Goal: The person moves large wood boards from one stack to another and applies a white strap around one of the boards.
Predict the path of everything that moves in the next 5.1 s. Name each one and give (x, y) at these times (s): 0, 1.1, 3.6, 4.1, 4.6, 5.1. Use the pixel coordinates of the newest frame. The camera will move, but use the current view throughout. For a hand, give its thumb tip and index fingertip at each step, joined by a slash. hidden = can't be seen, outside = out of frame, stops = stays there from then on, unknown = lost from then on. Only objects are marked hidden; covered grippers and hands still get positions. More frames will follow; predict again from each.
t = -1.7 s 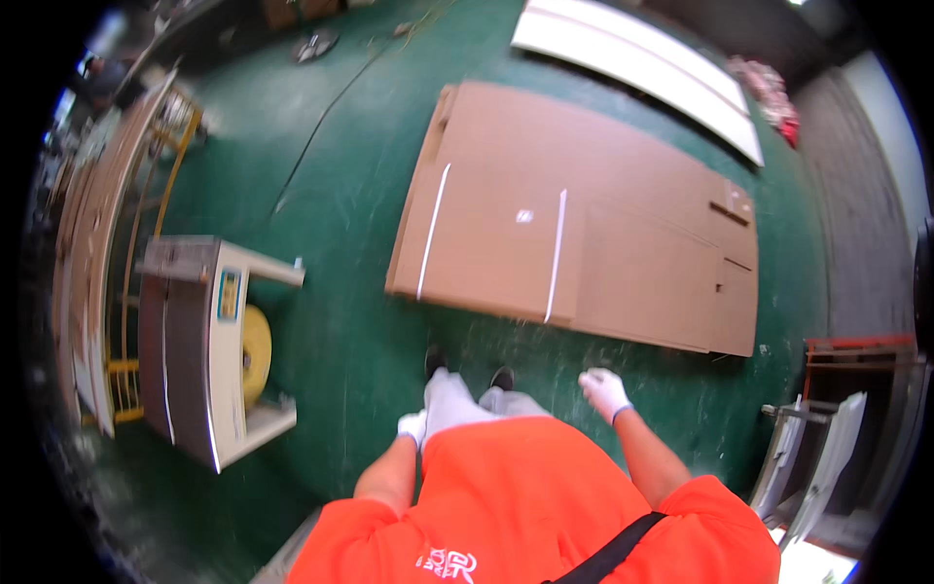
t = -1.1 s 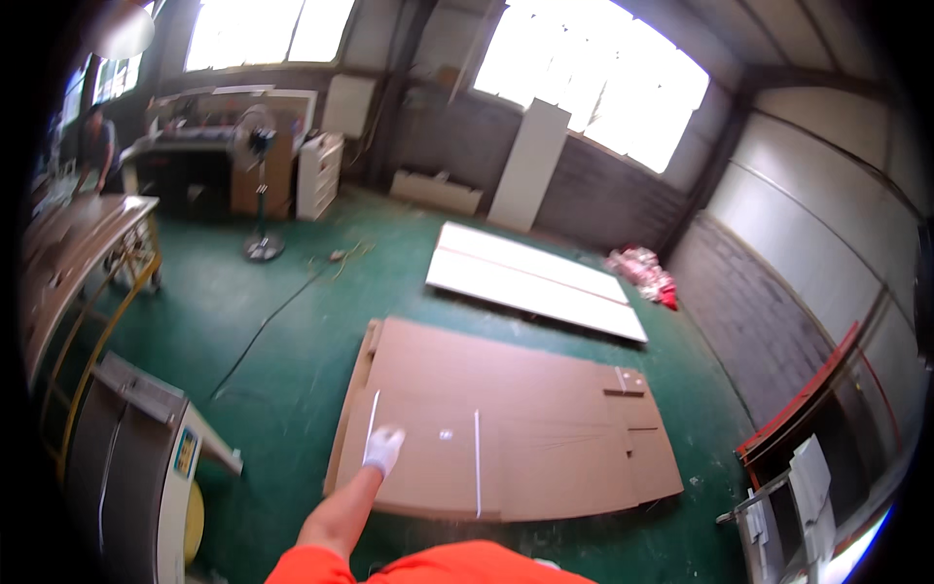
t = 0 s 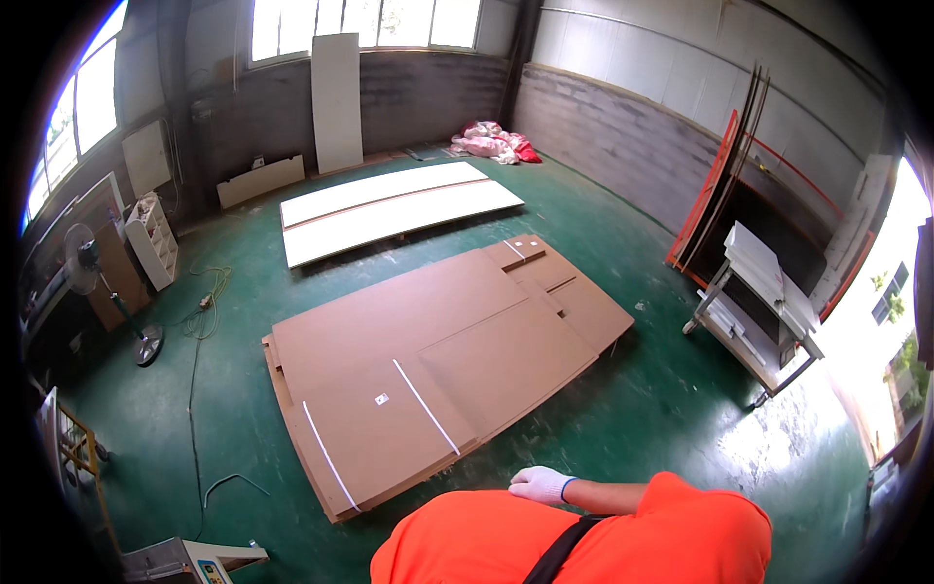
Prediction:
right hand: (509, 491)/(514, 487) (520, 497)/(524, 497) (473, 507)/(463, 502) (465, 509)/(457, 505) (495, 505)/(497, 500) (496, 459)/(500, 457)

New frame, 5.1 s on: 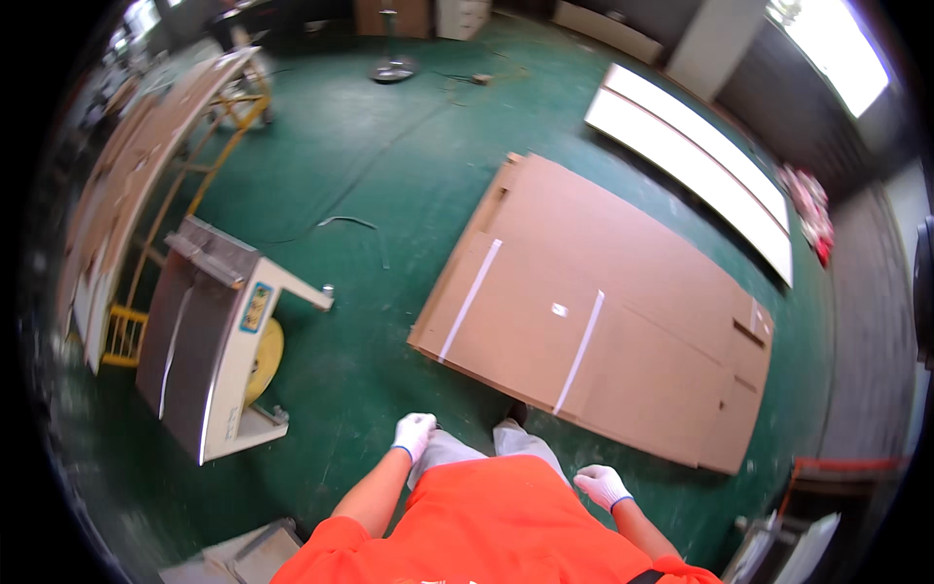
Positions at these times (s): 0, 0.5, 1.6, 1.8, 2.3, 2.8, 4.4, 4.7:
left hand: (433, 418)/(434, 421) (352, 411)/(354, 416) (316, 211)/(319, 219) (312, 239)/(311, 252) (301, 160)/(300, 172) (284, 135)/(286, 143) (243, 61)/(246, 66) (230, 67)/(232, 74)
right hand: (577, 480)/(579, 477) (344, 280)/(265, 182) outside outside (369, 93)/(381, 97) (386, 72)/(394, 75) (227, 59)/(226, 61) (210, 83)/(206, 83)

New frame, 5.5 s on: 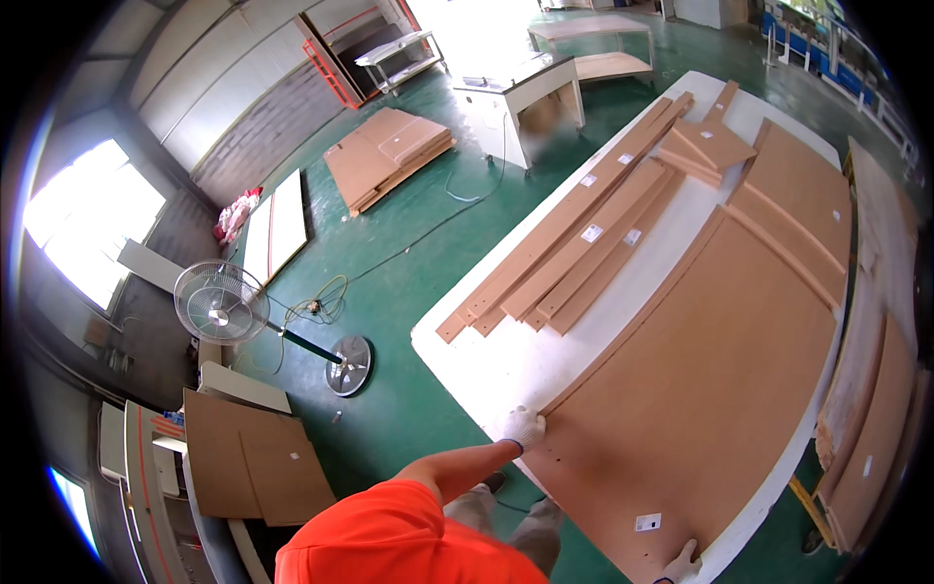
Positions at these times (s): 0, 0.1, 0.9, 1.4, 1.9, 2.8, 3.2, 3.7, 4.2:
stack of large brown wood boards: (700, 387) (704, 390) (689, 391) (641, 406) (614, 442) (614, 415) (584, 291) (487, 150) (461, 92)
left hand: (539, 416)/(533, 418) (540, 418)/(534, 420) (532, 461)/(530, 466) (482, 437)/(475, 455) (428, 445)/(416, 457) (465, 386)/(452, 393) (393, 347)/(401, 354) (331, 252)/(346, 269) (334, 187)/(348, 201)
right hand: (691, 538)/(693, 552) (691, 542)/(691, 555) (686, 578)/outside outside outside (631, 553)/(622, 556) (640, 538)/(648, 523) (552, 380)/(580, 364) (497, 200)/(524, 203)

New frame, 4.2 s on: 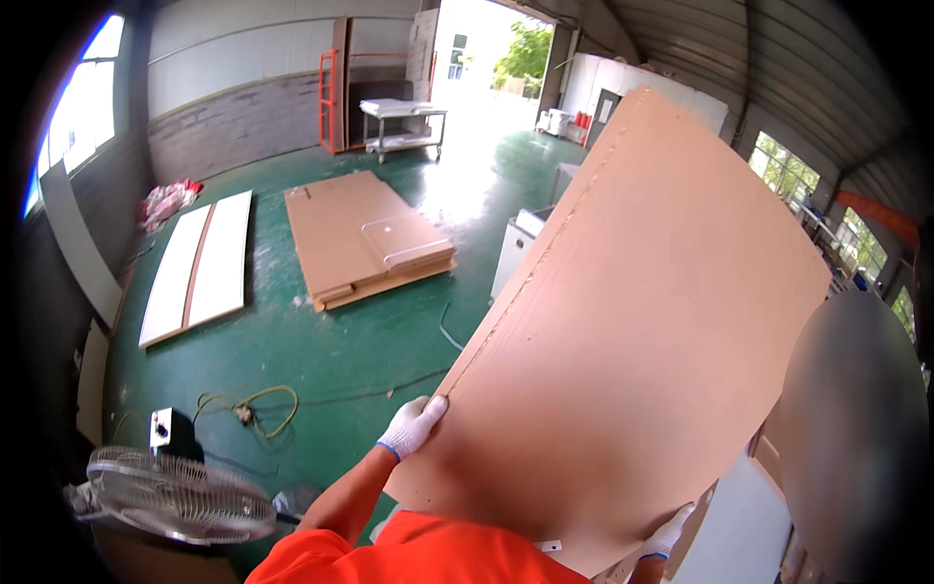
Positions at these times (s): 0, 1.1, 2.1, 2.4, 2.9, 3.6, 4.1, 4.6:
stack of large brown wood boards: (635, 321) (660, 233) (604, 227) (604, 251) (600, 265) (588, 271) (598, 277) (598, 275)
left hand: (442, 398)/(441, 413) (567, 262)/(564, 277) (594, 274)/(594, 291) (609, 288)/(611, 306) (611, 301)/(614, 320) (657, 324)/(654, 330) (669, 320)/(666, 328) (676, 333)/(671, 341)
right hand: (692, 502)/(691, 494) (717, 331)/(711, 336) (654, 242)/(652, 252) (643, 251)/(646, 262) (634, 260)/(638, 272) (624, 266)/(627, 279) (634, 273)/(637, 283) (574, 232)/(566, 222)

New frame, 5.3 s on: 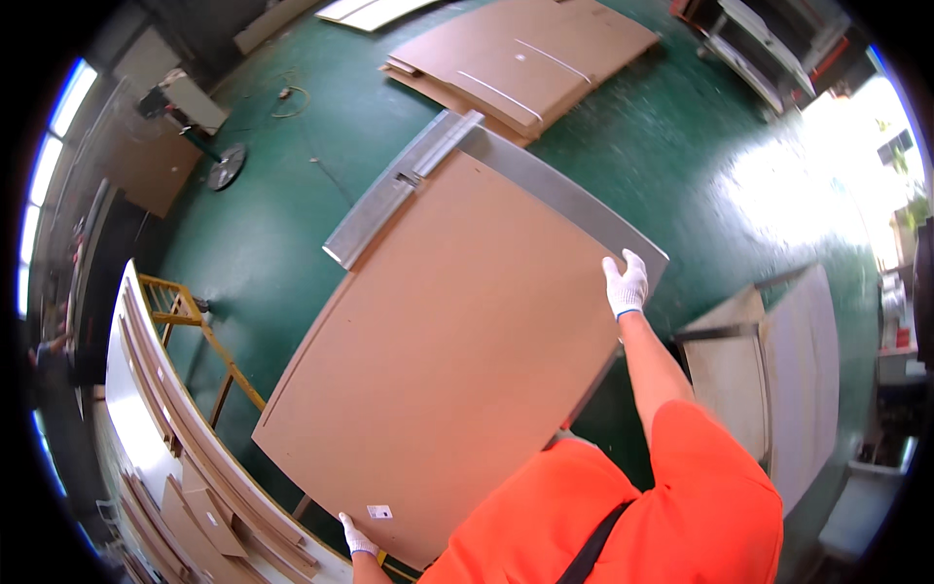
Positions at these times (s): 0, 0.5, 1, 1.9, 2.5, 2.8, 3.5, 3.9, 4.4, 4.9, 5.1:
stack of large brown wood boards: (445, 347) (449, 336) (443, 358) (450, 370) (450, 369) (448, 371) (451, 370) stops
white plastic strap: hidden (640, 331) (570, 205) (465, 202) (487, 202) (500, 222) (516, 222) (525, 232) stops
left hand: (338, 516)/(360, 508) (332, 512)/(355, 505) (349, 507)/(367, 500) (360, 528)/(377, 527) stops
right hand: (606, 267)/(625, 256) (652, 314)/(645, 313) (516, 135)/(496, 107) (430, 178)/(431, 178) (433, 172)/(432, 175) (431, 182)/(435, 184) (440, 184)/(438, 186) stops

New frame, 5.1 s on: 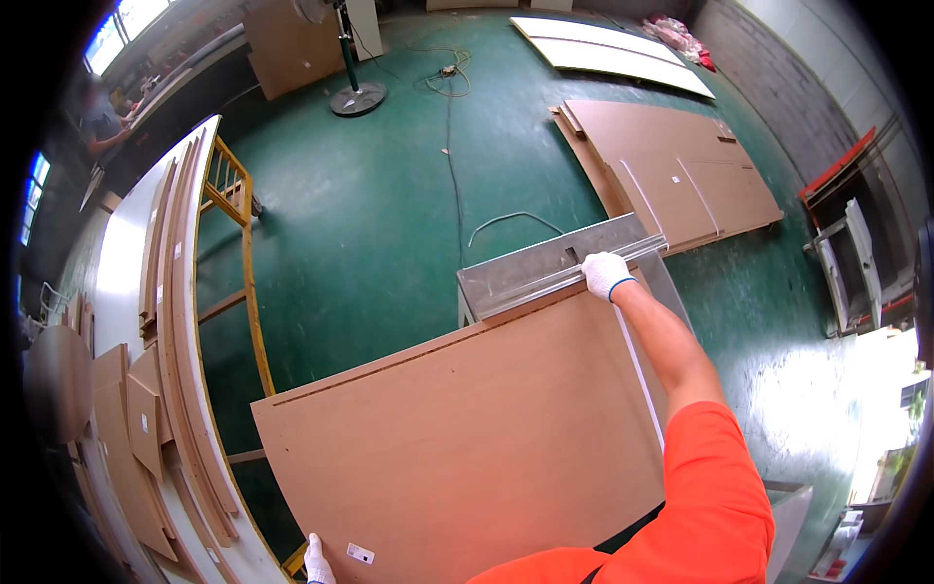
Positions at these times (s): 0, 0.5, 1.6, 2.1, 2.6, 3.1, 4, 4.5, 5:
stack of large brown wood boards: (483, 435) (482, 438) (496, 427) (496, 427) (498, 434) (532, 433) (671, 360) (695, 366) (697, 356)
white plastic strap: (636, 362) (628, 376) (628, 376) (628, 376) (635, 383) (668, 381) (764, 313) (779, 314) (786, 310)
white plastic strap: hidden hidden hidden hidden (659, 514) (659, 514) (659, 514) (659, 514) (648, 495)
left hand: (312, 535)/(321, 535) (302, 523)/(317, 520) (300, 488)/(327, 493) (301, 488)/(326, 495) (304, 501)/(332, 508) (341, 522)/(361, 526) (576, 435)/(561, 435) (606, 424)/(619, 399) (598, 422)/(618, 391)
right hand: (593, 276)/(592, 276) (672, 419)/(680, 411) (503, 529)/(495, 533) (504, 530)/(496, 534) (513, 536)/(505, 543) (555, 534)/(542, 532) (606, 485)/(601, 495) (632, 476)/(626, 493) (639, 492)/(646, 492)

